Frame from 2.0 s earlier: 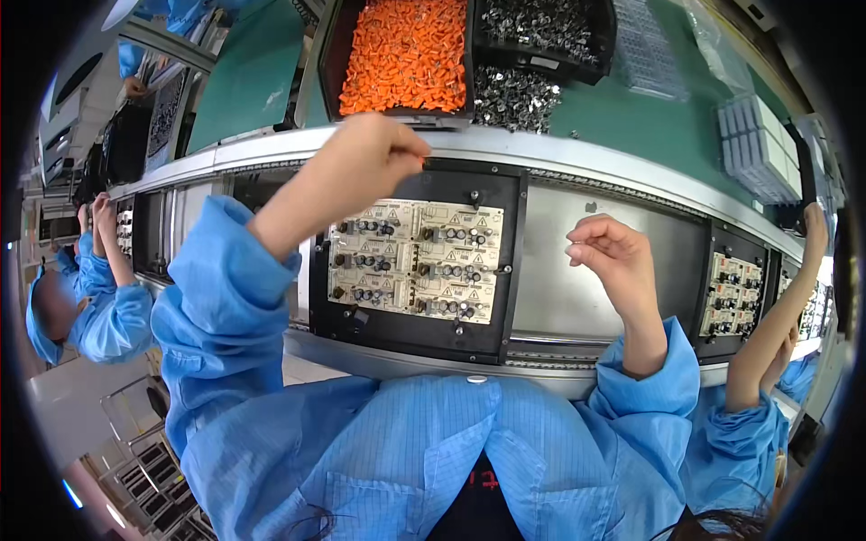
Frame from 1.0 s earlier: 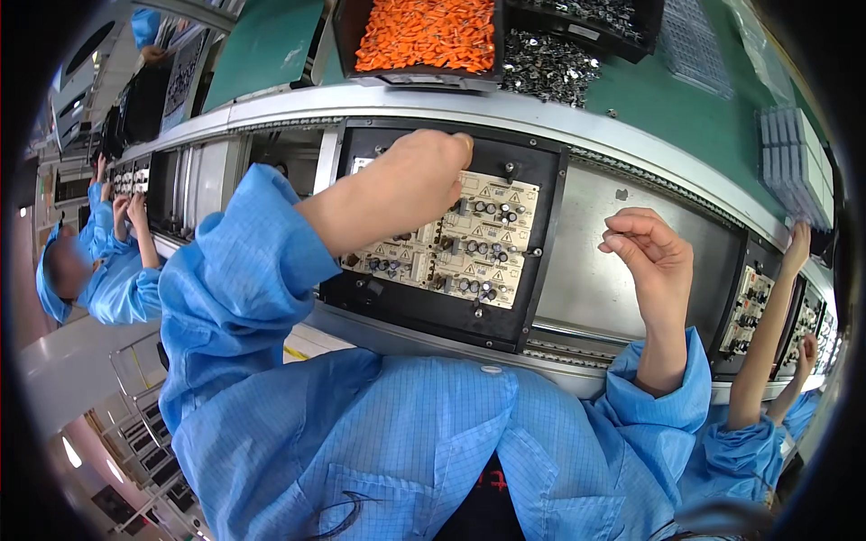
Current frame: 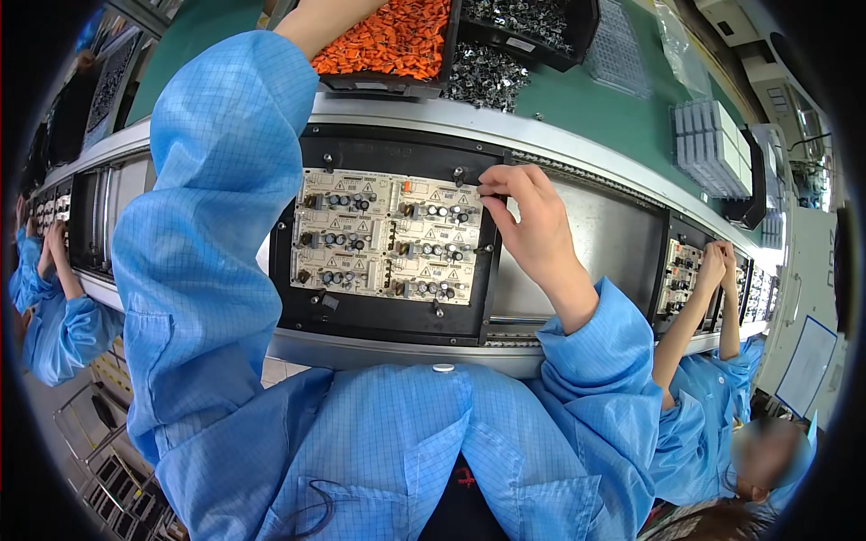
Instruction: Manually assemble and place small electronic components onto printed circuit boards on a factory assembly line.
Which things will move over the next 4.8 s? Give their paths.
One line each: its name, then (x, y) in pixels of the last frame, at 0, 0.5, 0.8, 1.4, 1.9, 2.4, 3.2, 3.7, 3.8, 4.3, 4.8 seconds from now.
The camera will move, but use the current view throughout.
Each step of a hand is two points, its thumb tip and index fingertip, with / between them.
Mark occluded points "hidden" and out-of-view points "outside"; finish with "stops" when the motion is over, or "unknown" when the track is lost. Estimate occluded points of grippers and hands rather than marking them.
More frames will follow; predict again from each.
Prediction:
orange capacitor: hidden hidden (409, 121) (403, 227) (404, 222) stops
orange capacitor: hidden hidden hidden hidden hidden hidden hidden hidden (387, 170) (397, 263) (397, 260)
small black and silver component: hidden hidden (527, 114) (541, 96) (528, 83) (486, 217) (463, 214) hidden hidden hidden hidden
small black and silver component: hidden hidden hidden hidden hidden hidden hidden (498, 66) (494, 65) (522, 74) (522, 64)
left hand: outside outside (399, 130)/(397, 123) (394, 236)/(398, 224) (383, 236)/(384, 226) (379, 55)/(372, 49) outside (366, 83)/(373, 70) (368, 178)/(375, 165) (385, 271)/(391, 258) (390, 272)/(388, 262)
right hand: (492, 199)/(489, 179) (529, 144)/(526, 128) (537, 113)/(532, 99) (549, 100)/(544, 89) (538, 89)/(531, 75) (506, 227)/(491, 214) (480, 233)/(472, 212) (505, 75)/(501, 58) (500, 70)/(498, 55) (527, 83)/(526, 67) (532, 76)/(532, 65)

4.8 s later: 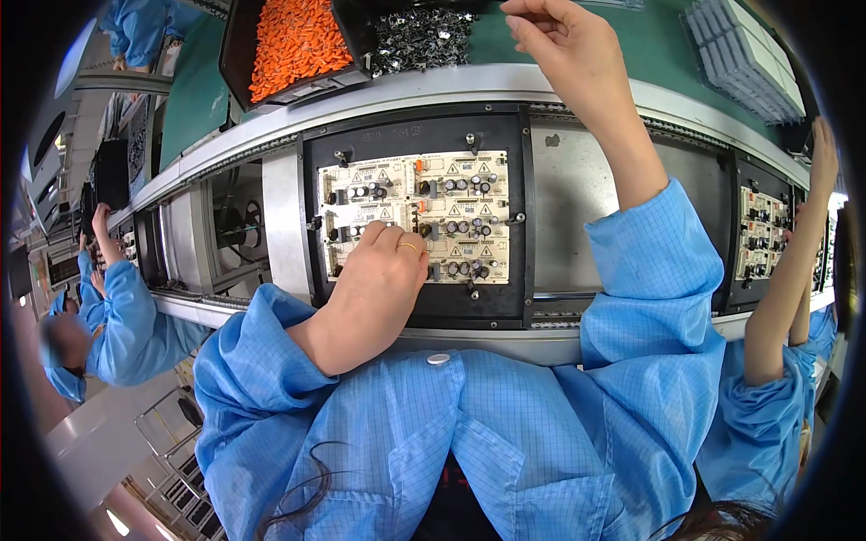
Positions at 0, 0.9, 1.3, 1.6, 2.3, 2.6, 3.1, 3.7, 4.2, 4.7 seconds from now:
small black and silver component: (506, 14) (505, 241) (498, 237) hidden hidden hidden hidden hidden hidden hidden
small black and silver component: hidden hidden hidden hidden hidden (473, 31) (484, 28) (418, 148) (411, 158) (411, 163)
left hand: (422, 263)/(418, 254) (295, 11)/(287, 14) (291, 9)/(283, 11) (279, 12)/(273, 9) (332, 177)/(333, 167) (335, 177)/(335, 170) (338, 171)/(335, 165) (278, 21)/(274, 22) (262, 20)/(261, 19) (263, 103)/(266, 101)
right hand: (522, 22)/(518, 11) (519, 250)/(506, 229) (524, 237)/(513, 218) (498, 51)/(484, 34) (462, 34)/(444, 17) (478, 37)/(467, 17) (493, 29)/(487, 24) (426, 154)/(414, 141) (430, 160)/(407, 147) (431, 165)/(404, 151)

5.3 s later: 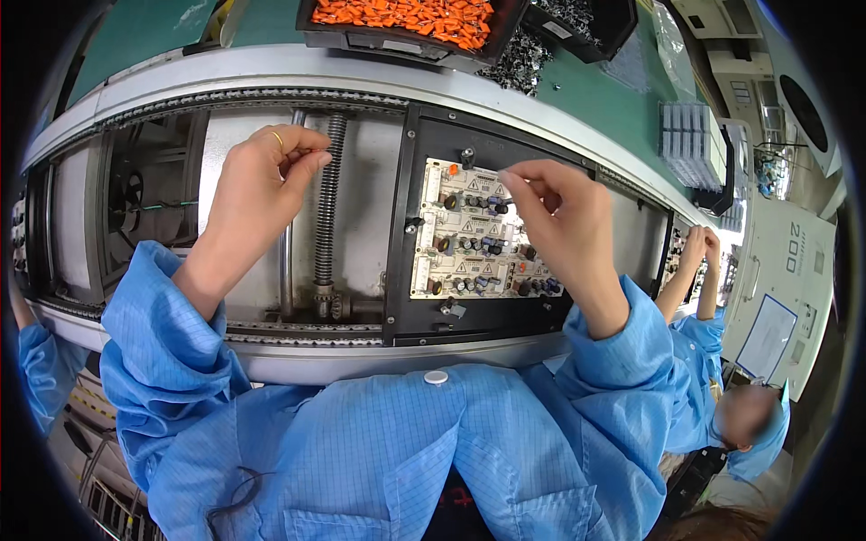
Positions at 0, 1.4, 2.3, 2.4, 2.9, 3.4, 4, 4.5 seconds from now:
orange capacitor: (329, 150) (327, 152) (312, 161) (311, 163) (303, 168) (441, 230) (436, 216) (462, 216)
small black and silver component: hidden hidden hidden hidden (529, 78) (566, 144) (589, 229) (523, 285)
left hand: (323, 156)/(320, 142) (319, 157)/(318, 142) (317, 157)/(316, 140) (317, 157)/(317, 138) (296, 172)/(303, 152) (429, 235)/(435, 220) (425, 225)/(426, 212) (524, 264)/(523, 271)
right hand: (512, 185)/(514, 169) (467, 172)/(488, 183) (480, 177)/(488, 195) (481, 177)/(490, 195) (535, 82)/(535, 70) (573, 155)/(571, 139) (589, 235)/(592, 226) (530, 297)/(544, 270)

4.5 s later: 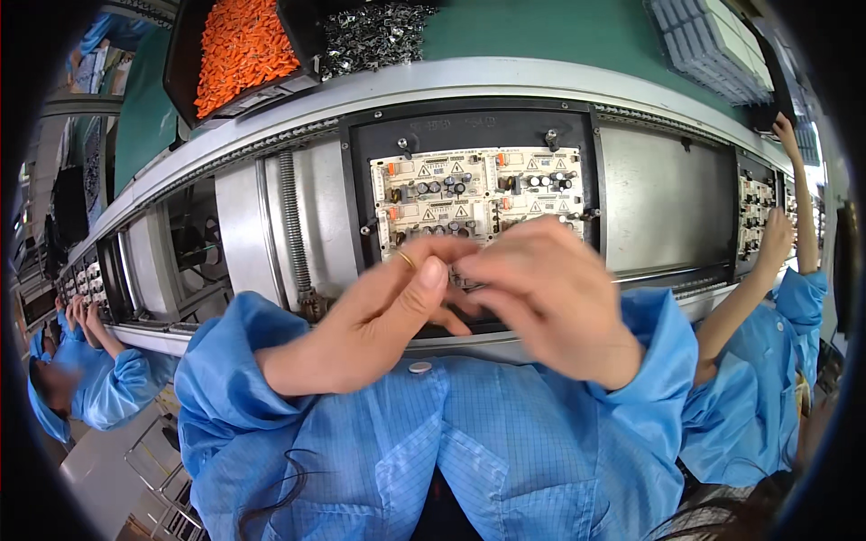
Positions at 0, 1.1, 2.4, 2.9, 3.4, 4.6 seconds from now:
black pallet with circuit board panel: (480, 216) (480, 216) (507, 220) (491, 207) (496, 183) (496, 183)
small black and silver component: (459, 277) hidden hidden hidden hidden (423, 258)
left hand: (440, 252)/(477, 259) (378, 271)/(384, 263) (383, 266)/(392, 268) (366, 262)/(375, 249) (328, 215)/(341, 213) (394, 185)/(473, 215)
right hand: (486, 291)/(472, 255) (532, 243)/(512, 191) (527, 288)/(506, 247) (560, 284)/(557, 258) (528, 265)/(511, 242) (470, 271)/(445, 253)

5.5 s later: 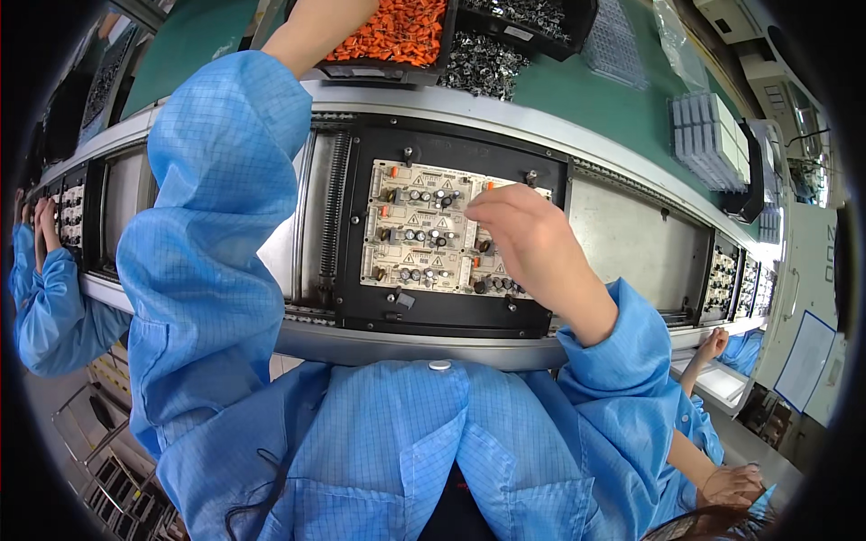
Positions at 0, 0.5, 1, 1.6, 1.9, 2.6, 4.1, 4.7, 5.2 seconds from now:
orange capacitor: hidden hidden (393, 211) (398, 254) hidden hidden (393, 250) stops
small black and silver component: hidden hidden (524, 82) (522, 76) (537, 87) (498, 229) (409, 295) (349, 280) (344, 283)
left hand: outside outside (383, 218)/(388, 205) (390, 264)/(395, 250) (388, 265)/(393, 253) (383, 262)/(388, 254) (396, 323)/(393, 312) (351, 295)/(343, 287) (342, 295)/(337, 287)
right hand: (486, 224)/(471, 210) (472, 227)/(449, 208) (525, 86)/(526, 65) (528, 82)/(524, 65) (544, 91)/(538, 78) (522, 242)/(506, 230) (436, 314)/(425, 293) (443, 297)/(428, 277) (424, 288)/(409, 267)

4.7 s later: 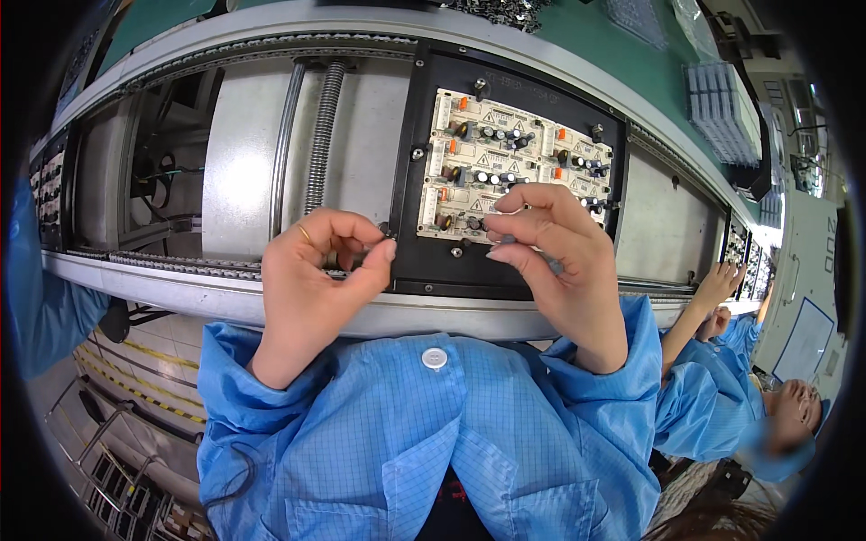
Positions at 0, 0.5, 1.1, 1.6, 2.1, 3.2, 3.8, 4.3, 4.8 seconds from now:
small black and silver component: (387, 231) (379, 236) (369, 239) (382, 271) (420, 288) (511, 237) (510, 230) hidden hidden
left hand: (391, 250)/(380, 241) (377, 252)/(370, 241) (367, 254)/(360, 245) (379, 283)/(369, 268) (408, 308)/(407, 275) (311, 242)/(328, 217) (332, 258)/(359, 218) (394, 263)/(426, 228) (85, 202)/(76, 225)
right hand: (507, 249)/(492, 224) (483, 238)/(469, 212) (476, 239)/(455, 199) (468, 235)/(452, 196) (435, 318)/(431, 297) (517, 248)/(531, 239) (522, 237)/(527, 224) (465, 233)/(472, 220) (575, 203)/(581, 208)

